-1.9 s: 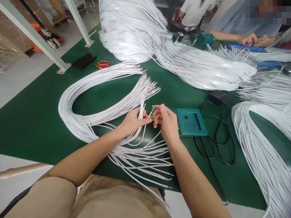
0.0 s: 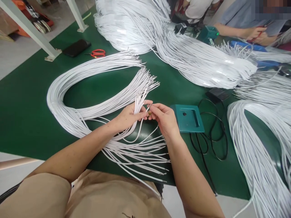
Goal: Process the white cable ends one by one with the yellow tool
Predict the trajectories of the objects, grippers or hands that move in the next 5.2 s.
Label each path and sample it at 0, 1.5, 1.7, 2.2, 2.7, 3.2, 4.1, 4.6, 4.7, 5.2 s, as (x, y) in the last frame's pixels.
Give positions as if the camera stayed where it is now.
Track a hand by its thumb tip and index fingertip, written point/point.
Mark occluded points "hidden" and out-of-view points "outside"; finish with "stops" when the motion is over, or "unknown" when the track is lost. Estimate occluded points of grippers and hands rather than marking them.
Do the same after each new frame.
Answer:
left hand: (149, 113)/(152, 106) (146, 116)/(147, 106) (145, 113)/(147, 103) (146, 113)/(149, 104) (145, 111)/(146, 102) (147, 108)/(146, 105) (149, 113)/(144, 109) (150, 116)/(145, 111) (150, 114)/(145, 110) (150, 113)/(150, 106)
right hand: (150, 105)/(149, 108) (160, 111)/(158, 112) (159, 111)/(159, 110) (158, 110)/(158, 110) (169, 104)/(170, 99) (133, 138)/(136, 141) (152, 105)/(152, 112) (154, 105)/(152, 113) (155, 105)/(150, 110) (151, 110)/(147, 113)

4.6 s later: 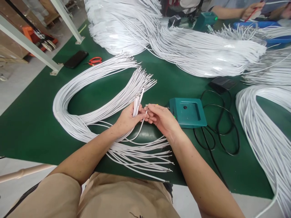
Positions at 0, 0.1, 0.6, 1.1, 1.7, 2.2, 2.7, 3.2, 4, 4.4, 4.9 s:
left hand: (147, 115)/(142, 111) (146, 113)/(142, 109) (146, 112)/(147, 105) (145, 110)/(145, 102) (144, 108)/(144, 101) (144, 108)/(145, 101) (144, 111)/(146, 104) (143, 110)/(143, 102) (148, 114)/(150, 112) (146, 110)/(147, 105) (148, 114)/(144, 111)
right hand: (148, 104)/(148, 112) (148, 103)/(146, 109) (147, 109)/(145, 113) (158, 107)/(156, 107) (154, 105)/(152, 102) (155, 107)/(154, 106) (162, 107)/(156, 109) (169, 102)/(170, 95) (150, 103)/(149, 104) (146, 107)/(148, 111) (147, 105)/(146, 108)

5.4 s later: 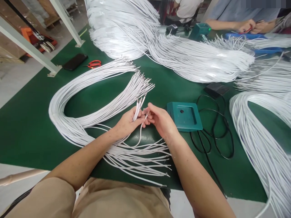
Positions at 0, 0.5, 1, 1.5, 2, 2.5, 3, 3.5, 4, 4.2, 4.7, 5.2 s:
bunch of white cables: (137, 113) (134, 111) (133, 111) (134, 110) (137, 110) (132, 109) (132, 110) stops
left hand: (146, 118)/(141, 117) (144, 117)/(140, 113) (144, 116)/(146, 107) (142, 115)/(143, 106) (143, 115)/(145, 108) (142, 113)/(141, 104) (143, 111)/(144, 111) (142, 112)/(143, 107) (145, 116)/(140, 112) (145, 116)/(139, 112) (147, 119)/(139, 114) (144, 115)/(145, 107)
right hand: (148, 103)/(144, 113) (146, 107)/(144, 112) (146, 111)/(145, 116) (156, 111)/(154, 112) (158, 110)/(154, 112) (161, 106)/(159, 101) (136, 135)/(141, 143) (138, 117)/(142, 126) (142, 110)/(143, 113) (143, 109)/(143, 112) (144, 105)/(144, 116) (143, 110)/(143, 112)

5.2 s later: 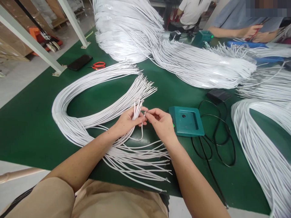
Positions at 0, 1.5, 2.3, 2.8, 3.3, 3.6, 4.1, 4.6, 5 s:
left hand: (146, 118)/(147, 110) (144, 116)/(144, 110) (144, 117)/(143, 109) (146, 120)/(139, 116) (147, 120)/(138, 116) (147, 123)/(139, 119) (146, 119)/(146, 108) stops
right hand: (145, 113)/(145, 115) (167, 110)/(169, 103) (145, 120)/(146, 127) (142, 114)/(144, 117) (147, 112)/(149, 118) (147, 109)/(147, 118) (147, 111)/(145, 115) (153, 113)/(152, 113) (158, 115)/(155, 114)

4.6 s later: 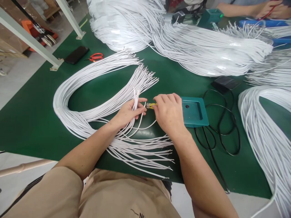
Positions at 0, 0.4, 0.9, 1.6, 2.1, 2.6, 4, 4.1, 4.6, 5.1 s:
left hand: (146, 109)/(147, 101) (146, 109)/(147, 102) (145, 108)/(147, 101) (144, 108)/(146, 101) (147, 107)/(147, 104) (145, 107)/(143, 100) (147, 110)/(138, 110) (147, 110)/(138, 110) (148, 113)/(141, 112) (148, 111)/(148, 99)
right hand: (155, 104)/(154, 105) (161, 107)/(157, 106) (161, 108)/(158, 108) (169, 101)/(171, 92) (130, 141)/(128, 139) (138, 151)/(135, 150) (149, 103)/(147, 105) (148, 103)/(147, 105) (152, 99)/(150, 108) (151, 102)/(149, 106)

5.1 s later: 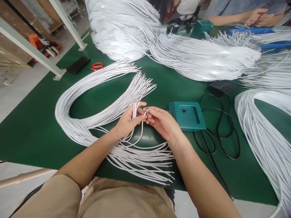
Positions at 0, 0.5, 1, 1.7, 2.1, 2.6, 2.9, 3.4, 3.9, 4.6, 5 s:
left hand: (146, 117)/(146, 105) (145, 115)/(147, 107) (145, 115)/(146, 109) (144, 114)/(144, 107) (145, 115)/(145, 108) (144, 113)/(143, 109) (142, 111)/(144, 109) (146, 116)/(139, 115) (147, 116)/(140, 115) (146, 115)/(144, 104) (145, 114)/(145, 107)
right hand: (149, 108)/(147, 112) (148, 107)/(147, 111) (147, 113)/(146, 117) (160, 110)/(157, 112) (167, 106)/(169, 100) (136, 131)/(136, 133) (138, 129)/(141, 137) (147, 107)/(147, 110) (148, 105)/(146, 109) (147, 107)/(144, 111) (146, 112)/(146, 115)

